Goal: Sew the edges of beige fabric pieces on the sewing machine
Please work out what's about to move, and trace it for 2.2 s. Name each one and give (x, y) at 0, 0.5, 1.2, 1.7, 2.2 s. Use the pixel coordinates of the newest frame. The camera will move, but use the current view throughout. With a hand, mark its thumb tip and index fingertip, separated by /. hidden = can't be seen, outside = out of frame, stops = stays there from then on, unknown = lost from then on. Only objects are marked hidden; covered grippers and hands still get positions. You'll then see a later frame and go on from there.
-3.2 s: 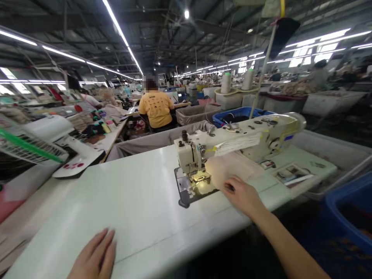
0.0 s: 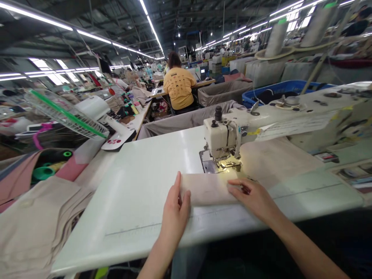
left hand: (187, 191)/(181, 175) (189, 200)/(194, 196) (188, 199)/(194, 196) (189, 198)/(194, 196) (188, 197)/(191, 195)
right hand: (229, 187)/(227, 185) (232, 192)/(229, 190) (232, 192)/(230, 191) (233, 189)/(230, 188) (235, 189)/(233, 195)

